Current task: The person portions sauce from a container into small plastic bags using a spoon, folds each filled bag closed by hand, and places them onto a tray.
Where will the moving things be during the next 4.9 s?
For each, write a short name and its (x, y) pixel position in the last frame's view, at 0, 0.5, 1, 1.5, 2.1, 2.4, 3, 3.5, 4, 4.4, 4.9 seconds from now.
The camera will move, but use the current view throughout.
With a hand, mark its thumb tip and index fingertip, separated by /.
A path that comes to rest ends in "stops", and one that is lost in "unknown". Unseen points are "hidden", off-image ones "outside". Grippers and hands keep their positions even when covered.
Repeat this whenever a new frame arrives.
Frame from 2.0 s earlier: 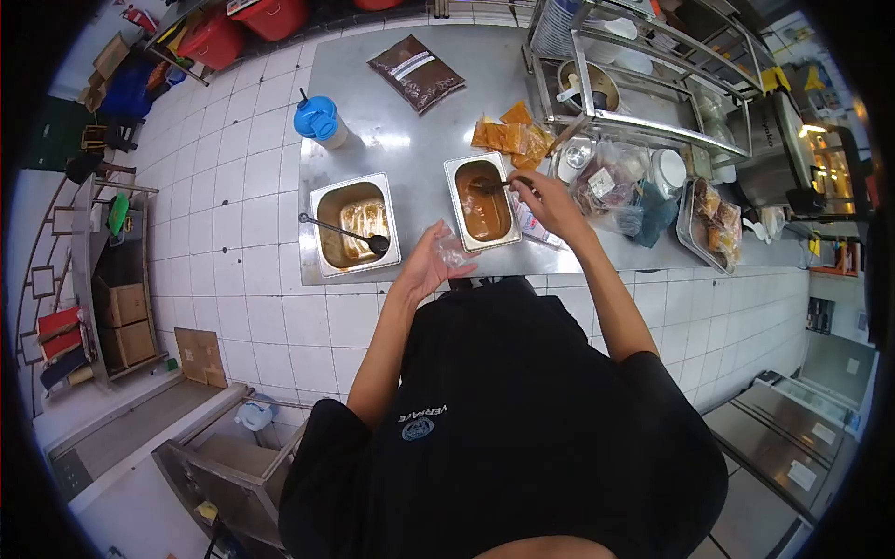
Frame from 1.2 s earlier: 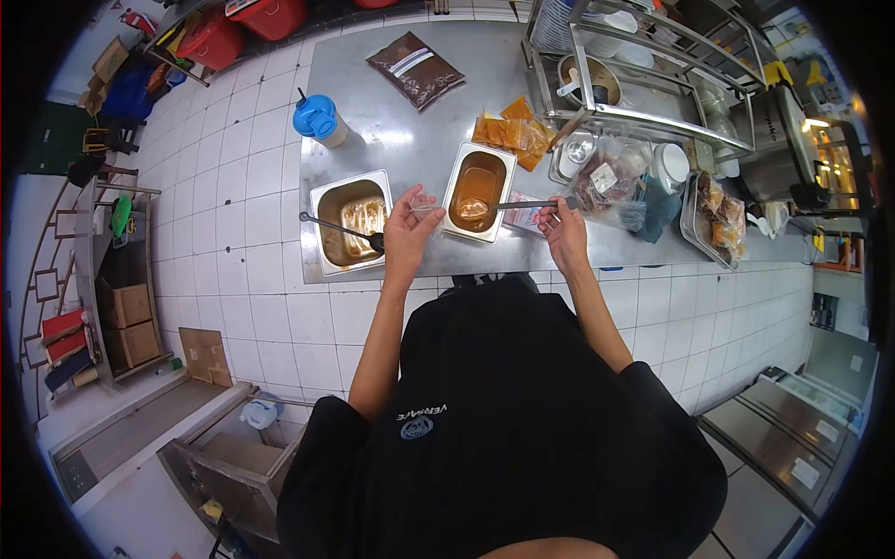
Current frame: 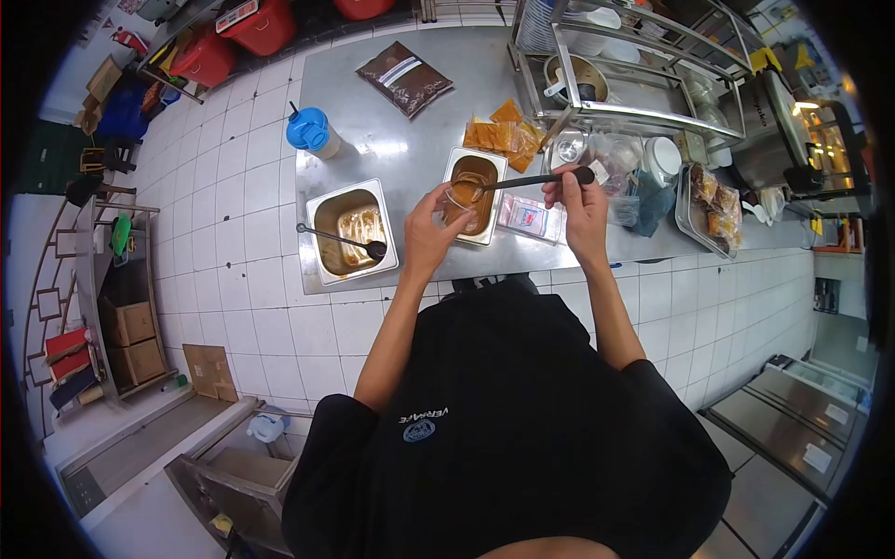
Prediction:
black ladle: (520, 182) (531, 171) (475, 155) stops
small clear plastic bag: (457, 203) (451, 200) (455, 192) (483, 188) (499, 181) (532, 180) (714, 208) (727, 223) stops
left hand: (472, 214)/(451, 185) (469, 209)/(446, 179) (474, 200)/(442, 167) (472, 186)/(464, 168) (479, 172)/(479, 167) (515, 179)/(515, 173) (598, 184)/(592, 177) (597, 195)/(588, 186) (573, 219)/(567, 194) (551, 242)/(553, 204) (568, 239)/(550, 200)
right hand: (568, 176)/(554, 173) (589, 167)/(573, 164) (482, 213)/(480, 187) (505, 181)/(500, 173) (509, 174)/(504, 169) (537, 181)/(533, 173) (721, 212)/(717, 209) (738, 227)/(741, 230) (644, 212)/(648, 218) (610, 241)/(607, 245) (575, 225)/(577, 227)

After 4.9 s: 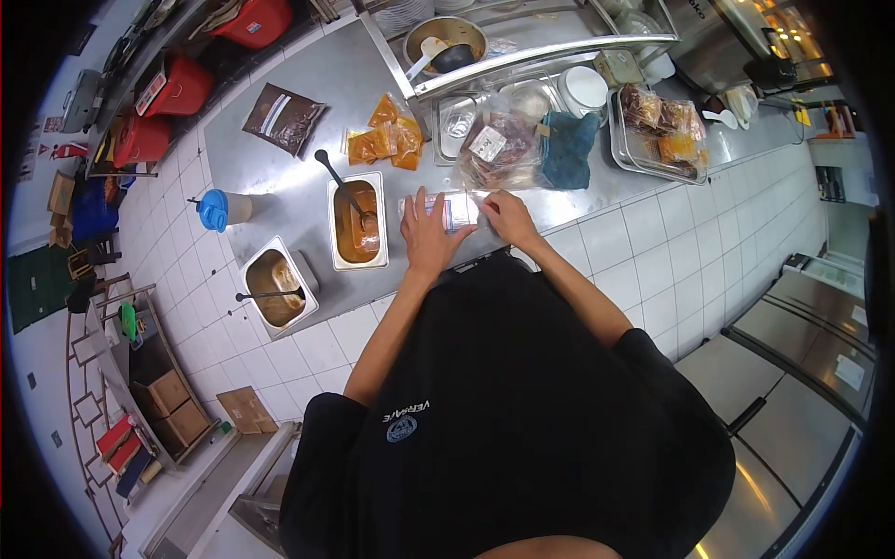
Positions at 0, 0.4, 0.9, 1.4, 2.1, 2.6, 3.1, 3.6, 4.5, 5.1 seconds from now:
small clear plastic bag: hidden (482, 208) (496, 205) (506, 195) (501, 210) (501, 212) (480, 206) (465, 215) (440, 253) (392, 259)
left hand: (472, 230)/(440, 195) (490, 223)/(465, 192) (484, 224)/(477, 207) (495, 199)/(500, 201) (501, 203)/(502, 203) (500, 214)/(498, 216) (483, 207)/(476, 213) (453, 199)/(451, 212) (431, 214)/(439, 235) (413, 281)/(412, 262)
right hand: (482, 208)/(488, 208) (497, 200)/(500, 201) (514, 202)/(518, 203) (531, 187)/(532, 181) (505, 197)/(512, 196) (505, 199)/(501, 208) (483, 205)/(493, 210) (485, 215)/(482, 203) (445, 246)/(437, 266) (392, 220)/(401, 228)

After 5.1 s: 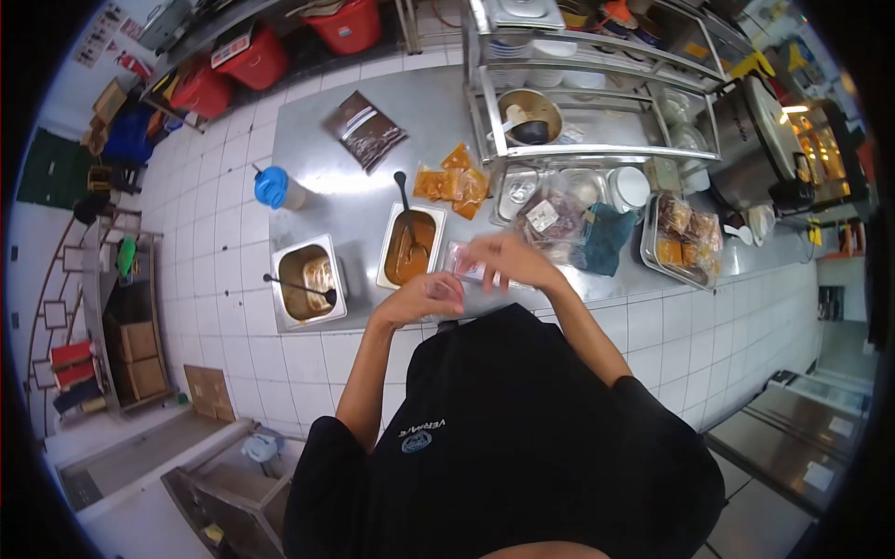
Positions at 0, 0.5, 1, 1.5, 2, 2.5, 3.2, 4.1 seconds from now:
black ladle: (407, 214) (408, 218) (434, 242) (445, 242) (451, 223) (445, 222) (454, 217) hidden
small clear plastic bag: (446, 289) (378, 316) (379, 301) (352, 281) (369, 273) (380, 263) (380, 257) (440, 230)
left hand: (460, 313)/(462, 297) (364, 298)/(377, 283) (371, 283)/(373, 274) (372, 273)/(347, 258) (394, 267)/(372, 255) (406, 259)/(382, 242) (403, 253)/(376, 232) (441, 230)/(426, 209)
right hand: (466, 254)/(465, 264) (392, 194)/(402, 192) (444, 227)/(439, 234) (483, 221)/(470, 230) (493, 206)/(478, 211) (483, 204)/(470, 209) (479, 200)/(470, 205) (464, 215)/(462, 210)

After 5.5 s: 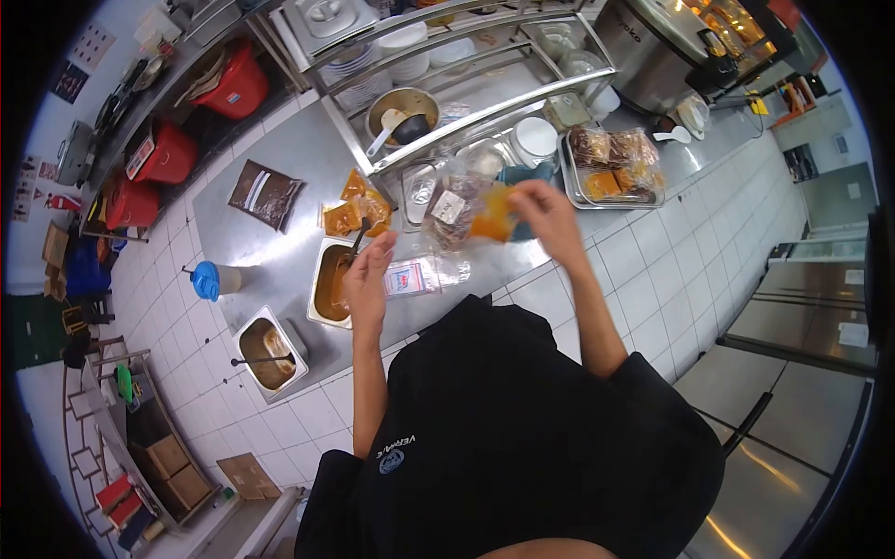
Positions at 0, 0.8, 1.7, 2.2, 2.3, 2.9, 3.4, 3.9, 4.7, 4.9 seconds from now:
small clear plastic bag: (601, 184) (601, 184) (595, 182) (604, 174) (609, 172) (622, 174) stops
small clear plastic bag: (494, 215) (634, 174) (638, 169) (638, 169) hidden hidden hidden hidden hidden hidden
teal cloth: (523, 184) (523, 184) (523, 184) (523, 184) (523, 184) (523, 184) (523, 184) (525, 198) stops
left hand: (377, 247)/(393, 236) (414, 248)/(425, 244) (429, 244)/(438, 240) (431, 247)/(439, 243) (432, 248)/(440, 244) (435, 250)/(443, 245) (431, 255)/(440, 250) (535, 233)/(534, 213) (450, 288)/(437, 259) (454, 286)/(437, 257)
right hand: (513, 197)/(510, 195) (606, 175)/(609, 163) (592, 195)/(600, 189) (603, 182)/(608, 182) (612, 172)/(615, 176) (632, 176)/(634, 177) (638, 172)/(647, 173) (536, 192)/(541, 183) (467, 272)/(463, 257) (463, 267)/(461, 259)

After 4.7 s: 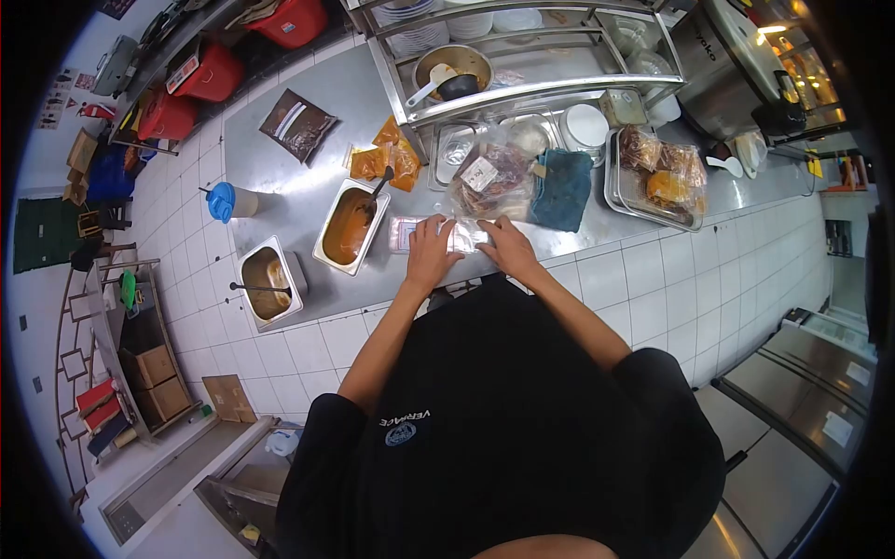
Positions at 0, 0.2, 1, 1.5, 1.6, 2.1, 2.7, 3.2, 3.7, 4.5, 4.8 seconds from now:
small clear plastic bag: (471, 235) (468, 237) (474, 228) (468, 241) (464, 245) (466, 246) (460, 243) (455, 238) (423, 241) (357, 284) (313, 279)
left hand: (462, 256)/(455, 224) (467, 255)/(456, 222) (461, 241)/(466, 235) (460, 236)/(464, 237) (466, 239)/(470, 240) (469, 248)/(466, 252) (459, 244)/(457, 248) (447, 238)/(441, 244) (416, 218)/(433, 222) (376, 298)/(387, 291) (332, 269)/(326, 268)
right hand: (483, 245)/(483, 229) (481, 239)/(481, 229) (489, 228)/(492, 211) (471, 233)/(483, 222) (465, 238)/(475, 235) (471, 238)/(470, 244) (461, 240)/(468, 247) (462, 239)/(469, 237) (429, 237)/(428, 247) (350, 259)/(361, 283) (366, 183)/(373, 190)

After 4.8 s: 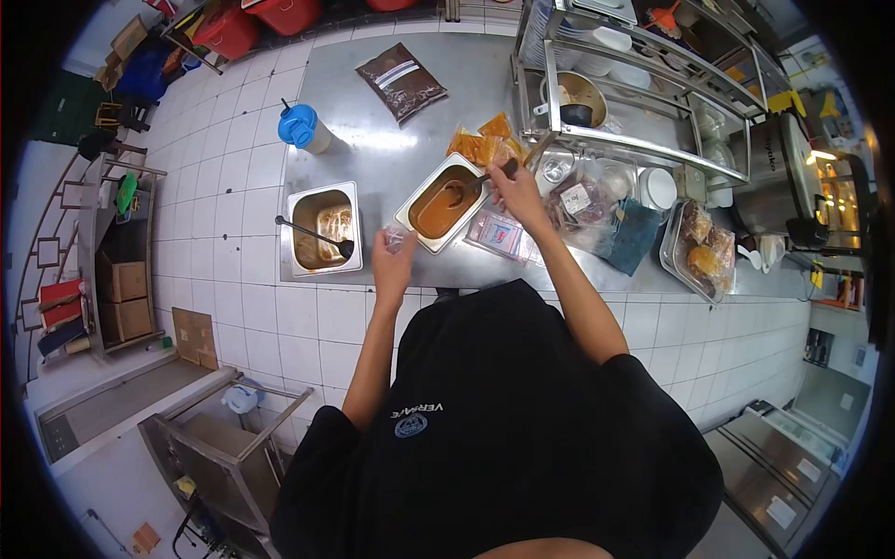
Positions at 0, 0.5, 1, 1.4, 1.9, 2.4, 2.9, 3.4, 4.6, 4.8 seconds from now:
black ladle: (481, 180) (488, 201) (475, 211) (488, 204) (493, 180) (497, 179) (478, 198) (492, 183) (499, 154) (499, 154)
small clear plastic bag: (394, 242) (406, 229) (396, 233) (388, 229) (410, 210) (421, 207) (427, 202) (419, 198) (516, 177) (535, 184)
left hand: (420, 238)/(411, 235) (421, 226)/(411, 224) (412, 233)/(402, 228) (408, 226)/(393, 215) (432, 211)/(411, 190) (444, 211)/(422, 191) (448, 210)/(428, 188) (438, 203)/(414, 178) (499, 164)/(498, 162) (524, 174)/(520, 168)
right hand: (491, 167)/(489, 176) (505, 194)/(497, 197) (515, 201)/(500, 206) (530, 198)/(514, 200) (546, 177)/(527, 179) (547, 170)/(528, 173) (505, 194)/(498, 196) (518, 171)/(511, 172) (534, 169)/(530, 165) (544, 176)/(541, 172)

